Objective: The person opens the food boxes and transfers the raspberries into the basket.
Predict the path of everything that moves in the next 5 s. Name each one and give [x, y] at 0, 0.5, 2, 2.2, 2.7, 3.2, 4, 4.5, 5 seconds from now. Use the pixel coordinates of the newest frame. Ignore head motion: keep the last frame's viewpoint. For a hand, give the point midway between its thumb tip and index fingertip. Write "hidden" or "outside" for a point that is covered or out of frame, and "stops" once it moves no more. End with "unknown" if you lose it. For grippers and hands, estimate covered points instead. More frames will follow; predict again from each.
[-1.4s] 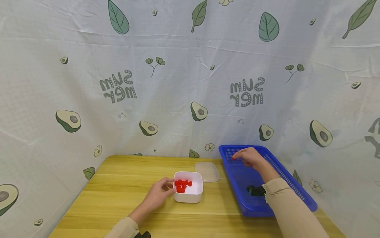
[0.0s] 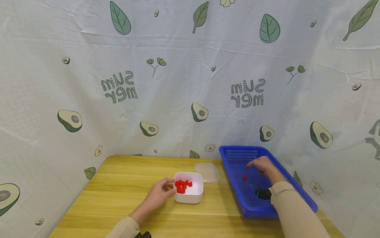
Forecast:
right hand: [259, 167] [248, 163] [208, 167] [204, 169] [197, 174] [189, 178] [185, 186] [185, 189] [186, 190]

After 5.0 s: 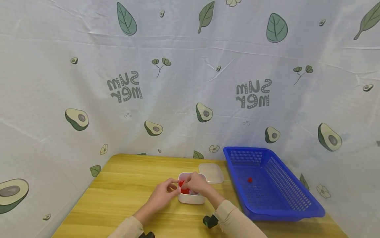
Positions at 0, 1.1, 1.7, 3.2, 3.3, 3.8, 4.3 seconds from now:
red raspberry: hidden hidden hidden [195, 172] [198, 171] [212, 159] [225, 155]
left hand: [187, 188] [187, 188] [187, 188] [188, 188] [189, 188] [186, 185] [185, 181]
right hand: [190, 190] [190, 193] [191, 191] [201, 173] [204, 171] [218, 159] [233, 158]

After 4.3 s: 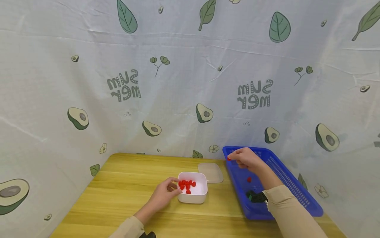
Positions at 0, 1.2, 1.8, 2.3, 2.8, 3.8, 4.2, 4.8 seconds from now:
red raspberry: [229, 159] [253, 169] [259, 174] [253, 176] stops
right hand: [237, 161] [265, 170] [271, 174] [263, 170] [244, 165] [217, 166] [207, 170] [197, 177]

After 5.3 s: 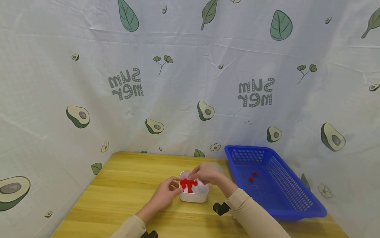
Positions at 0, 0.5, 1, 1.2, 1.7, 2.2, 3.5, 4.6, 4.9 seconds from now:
right hand: [196, 181] [195, 186] [195, 190] [196, 191] [194, 193] [194, 192] [191, 191] [191, 191] [193, 187]

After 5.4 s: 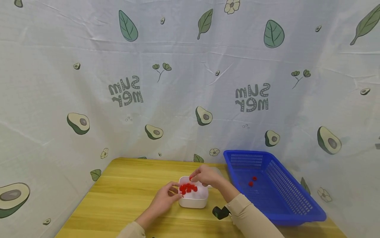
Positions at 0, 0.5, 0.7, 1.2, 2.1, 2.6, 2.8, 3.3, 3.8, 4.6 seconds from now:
red raspberry: [191, 179] [197, 171] [201, 168] [213, 162] [234, 161] [245, 167] [247, 170] [254, 178] [253, 189] [253, 189]
right hand: [197, 182] [203, 174] [207, 171] [219, 165] [242, 165] [252, 170] [256, 174] [266, 182] [267, 181] [246, 170]

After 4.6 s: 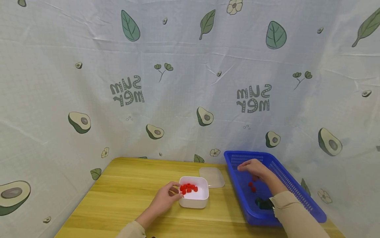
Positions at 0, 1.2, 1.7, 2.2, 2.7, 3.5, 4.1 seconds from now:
right hand: [246, 171] [219, 170] [208, 173] [202, 178] [197, 183] [195, 191] [194, 199]

